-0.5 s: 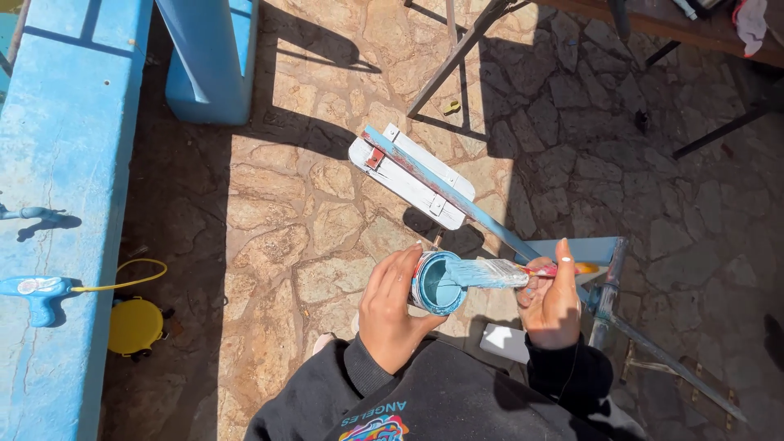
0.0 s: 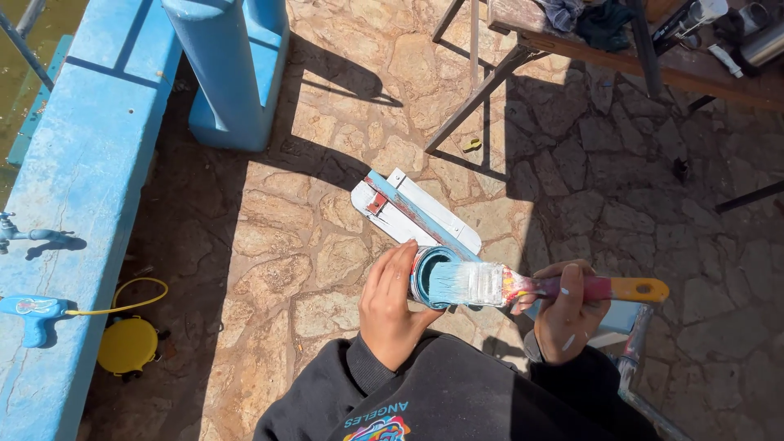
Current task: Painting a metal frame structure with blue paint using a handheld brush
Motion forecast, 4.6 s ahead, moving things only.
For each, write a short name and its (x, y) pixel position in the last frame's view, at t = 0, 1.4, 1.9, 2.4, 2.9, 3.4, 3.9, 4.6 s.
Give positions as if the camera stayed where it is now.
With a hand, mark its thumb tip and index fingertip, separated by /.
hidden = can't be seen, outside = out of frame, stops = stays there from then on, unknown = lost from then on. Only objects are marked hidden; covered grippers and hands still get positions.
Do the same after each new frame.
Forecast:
open can of blue paint: (435, 278) (387, 111) (349, 129) (352, 160) (357, 158) (365, 160) (368, 161) (372, 160)
paintbrush with red and yellow handle: (539, 287) (490, 177) (423, 206) (418, 224) (408, 207) (436, 215) (438, 224) (446, 224)
left hand: (441, 295)/(416, 247) (391, 135)/(382, 79) (356, 145)/(342, 114) (353, 169)/(342, 149) (357, 166)/(348, 148) (364, 166)/(356, 148) (367, 168)/(361, 147) (370, 166)/(365, 146)
right hand: (572, 269)/(547, 281) (528, 171)/(507, 177) (434, 205)/(421, 212) (417, 227)/(424, 222) (418, 208)/(419, 214) (433, 210)/(432, 218) (438, 225)/(435, 229) (442, 221)/(438, 225)

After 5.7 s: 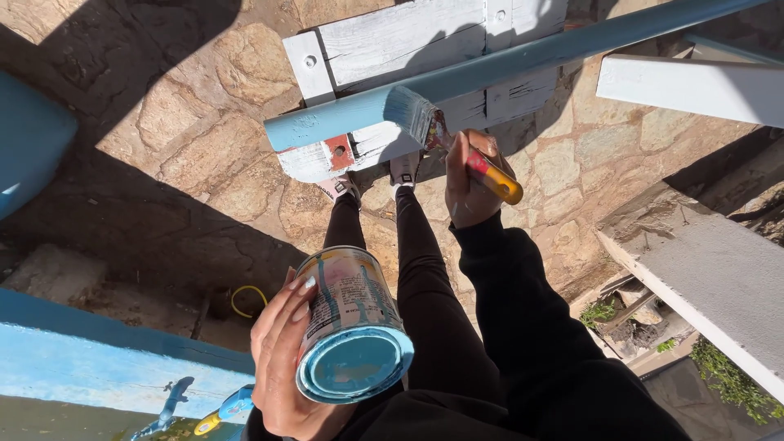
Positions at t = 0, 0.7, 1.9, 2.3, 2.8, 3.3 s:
open can of blue paint: (349, 326) (367, 332) (398, 316) (441, 305) (498, 294) (513, 292)
paintbrush with red and yellow handle: (451, 143) (612, 97) (680, 71) (596, 108) (583, 115) (551, 127)
left hand: (357, 368)/(301, 307) (350, 374)/(310, 307) (339, 302)/(341, 267) (401, 296)/(395, 257) (472, 320)/(462, 263) (477, 299)/(470, 251)
right hand: (475, 140)/(468, 154) (614, 91)/(607, 94) (673, 69)/(668, 67) (607, 103)/(605, 98) (592, 114)/(594, 109) (559, 124)/(562, 124)

